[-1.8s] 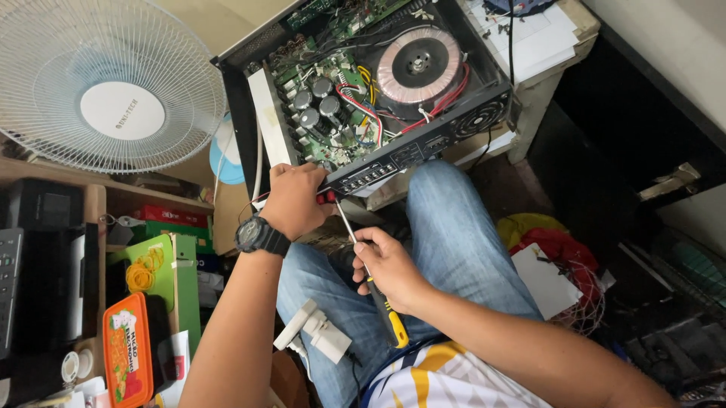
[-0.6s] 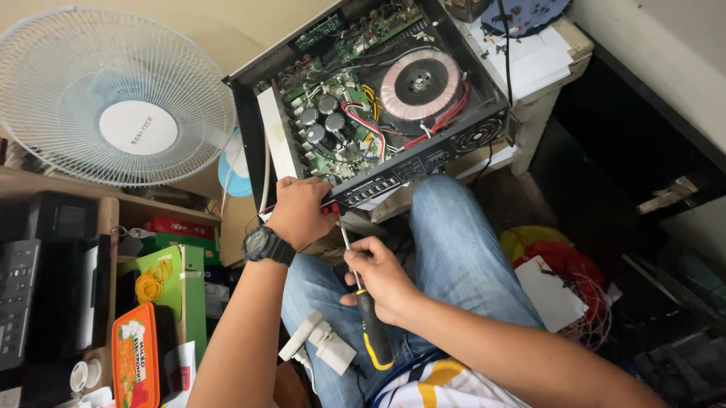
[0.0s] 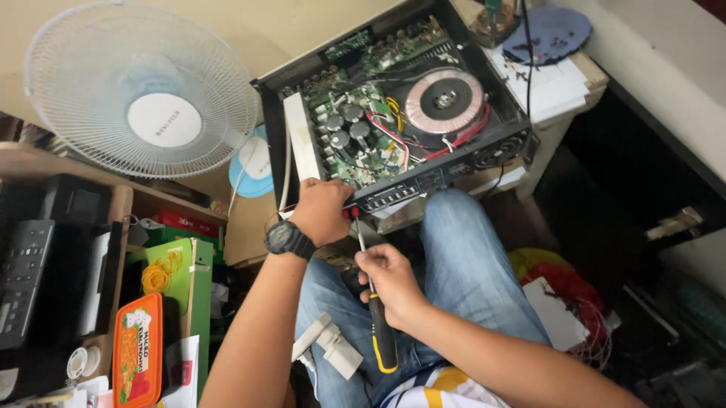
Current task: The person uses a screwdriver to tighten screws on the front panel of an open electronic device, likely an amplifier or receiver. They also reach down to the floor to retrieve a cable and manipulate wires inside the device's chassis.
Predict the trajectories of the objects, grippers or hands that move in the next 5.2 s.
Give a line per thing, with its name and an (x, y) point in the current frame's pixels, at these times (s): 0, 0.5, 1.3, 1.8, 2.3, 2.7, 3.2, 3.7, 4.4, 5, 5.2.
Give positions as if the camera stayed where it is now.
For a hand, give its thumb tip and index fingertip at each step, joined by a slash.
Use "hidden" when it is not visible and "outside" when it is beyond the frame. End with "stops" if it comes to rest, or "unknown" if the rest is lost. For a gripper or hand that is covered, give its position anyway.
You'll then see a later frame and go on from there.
black and yellow screwdriver: (374, 299) (374, 294) (385, 295) (389, 293) (390, 293) (395, 297) (407, 270) (379, 186) (349, 156) (453, 175) (448, 166)
thick white cable: (284, 199) (284, 199) (284, 199) (284, 199) (284, 199) (284, 199) (284, 199) (284, 199) (304, 188) (299, 194) (299, 194)
left hand: (345, 221)/(347, 202) (340, 216)/(347, 206) (353, 221)/(352, 190) (353, 220)/(352, 183) (353, 226)/(358, 225) (357, 217)/(365, 218) (361, 252)/(369, 247) (299, 208)/(294, 232) (301, 194)/(298, 185) (323, 143)/(286, 134) (320, 143)/(298, 155)
right hand: (358, 255)/(361, 256) (364, 244)/(363, 247) (368, 250)/(367, 251) (369, 249)/(368, 251) (372, 250)/(371, 251) (374, 255)/(374, 258) (376, 251)/(374, 246) (355, 192)/(354, 194) (341, 167)/(358, 166) (431, 178)/(422, 190) (422, 170)/(422, 174)

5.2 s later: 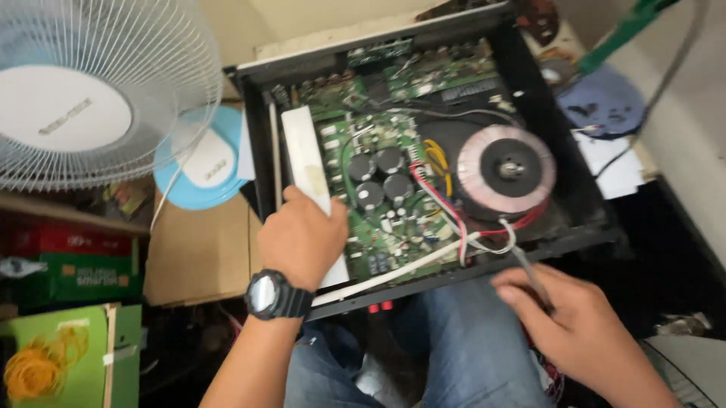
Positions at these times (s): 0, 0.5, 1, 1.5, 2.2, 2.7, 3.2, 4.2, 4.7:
black and yellow screwdriver: (544, 297) (438, 179) (402, 166) (401, 164) (401, 162) (404, 163) (479, 307) outside outside
left hand: (337, 200)/(300, 210) (331, 202)/(302, 215) (330, 201)/(303, 211) (337, 204)/(301, 206) (336, 206)/(295, 196) (339, 207)/(292, 191) (312, 348)/(337, 308) (382, 347)/(399, 340) (389, 329)/(390, 295)
right hand: (505, 291)/(496, 290) (400, 207)/(389, 156) (398, 212)/(382, 147) (399, 217)/(384, 148) (398, 217)/(386, 149) (400, 218)/(388, 149) (474, 309)/(449, 297) outside/(454, 394) outside/(434, 392)

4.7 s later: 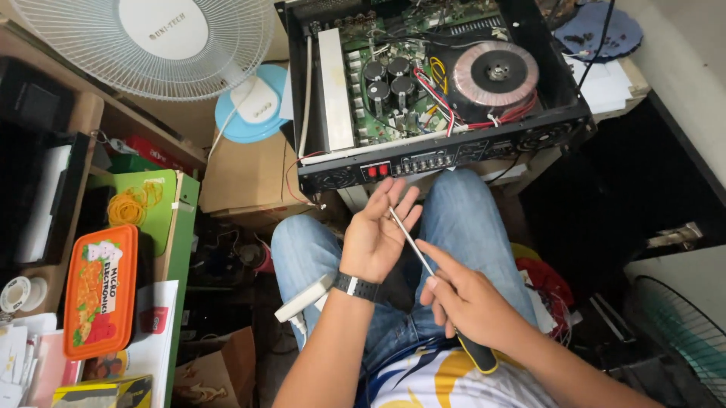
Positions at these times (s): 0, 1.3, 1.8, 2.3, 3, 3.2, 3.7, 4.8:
black and yellow screwdriver: (440, 283) (422, 279) (403, 274) (394, 262) (388, 255) stops
left hand: (386, 199)/(391, 181) (387, 194)/(396, 186) (378, 184)/(384, 180) (370, 187)/(378, 176) (368, 192)/(374, 174) (365, 193)/(370, 183) (343, 150)/(348, 147) (398, 125)/(369, 162)
right hand: (432, 280)/(417, 241) (413, 263)/(402, 250) (392, 258)/(385, 244) (385, 249)/(379, 234) (380, 241)/(373, 228) (382, 240)/(376, 226) (389, 229)/(384, 227) (375, 225)/(387, 232)

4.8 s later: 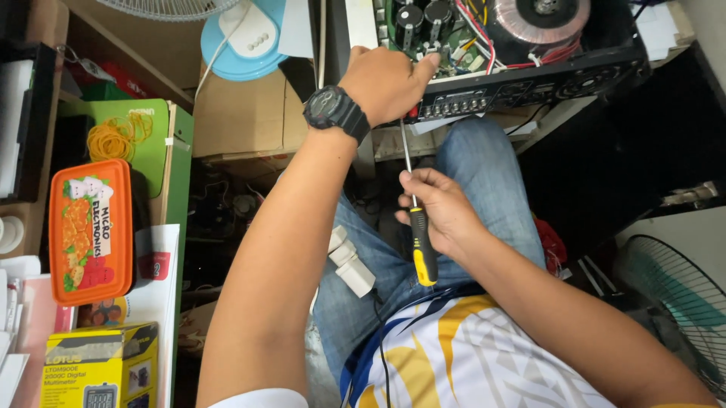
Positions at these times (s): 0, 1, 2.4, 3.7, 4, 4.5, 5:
black and yellow screwdriver: (415, 206) (418, 209) (413, 207) (447, 232) (450, 233) (448, 239) (455, 237)
left hand: (436, 60)/(398, 103) (434, 64)/(393, 106) (392, 124)/(394, 118) (425, 140)/(430, 128) (428, 132)/(434, 138) (429, 137)/(434, 140) (432, 138)/(457, 137)
right hand: (399, 175)/(412, 182) (409, 162)/(399, 170) (401, 154)/(400, 156) (431, 180)/(433, 179) (432, 181)/(434, 181) (430, 190)/(433, 192) (437, 187)/(439, 188)

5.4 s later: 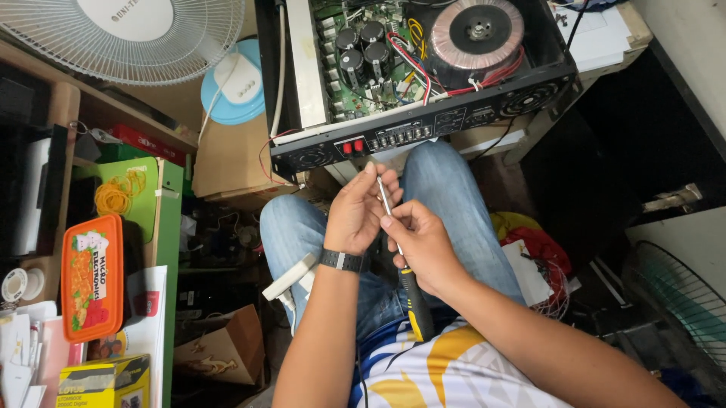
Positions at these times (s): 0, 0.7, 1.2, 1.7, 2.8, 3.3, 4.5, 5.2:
black and yellow screwdriver: (404, 264) (401, 267) (403, 265) (403, 264) (383, 254) (378, 244) (367, 238) (368, 237)
left hand: (372, 167)/(384, 166) (372, 168)/(377, 159) (369, 170)/(372, 162) (367, 173)/(372, 163) (363, 168)/(368, 164) (363, 164)/(368, 160) (367, 165)/(363, 167) (379, 111)/(355, 141)
right hand: (382, 218)/(388, 221) (385, 229)/(383, 226) (389, 224)/(385, 221) (386, 225)/(381, 221) (374, 208)/(366, 209) (370, 199)/(362, 202) (355, 199)/(361, 195) (355, 193)/(360, 193)

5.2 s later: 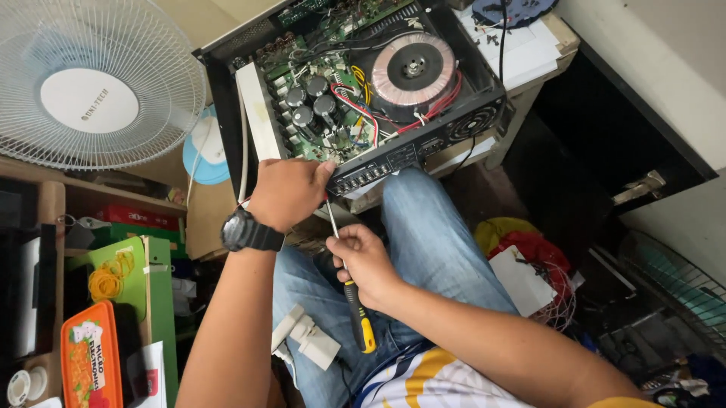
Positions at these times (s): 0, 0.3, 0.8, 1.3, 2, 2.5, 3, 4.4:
left hand: (333, 161)/(318, 191) (332, 159)/(318, 193) (332, 160)/(323, 190) (335, 161)/(323, 191) (340, 166)/(327, 190) (341, 167)/(325, 197) (339, 166)/(321, 192) (320, 185)/(310, 187)
right hand: (328, 240)/(333, 237) (335, 233)/(328, 237) (339, 229)/(329, 239) (336, 227)/(327, 233) (325, 229)/(330, 232) (335, 227)/(324, 232) stops

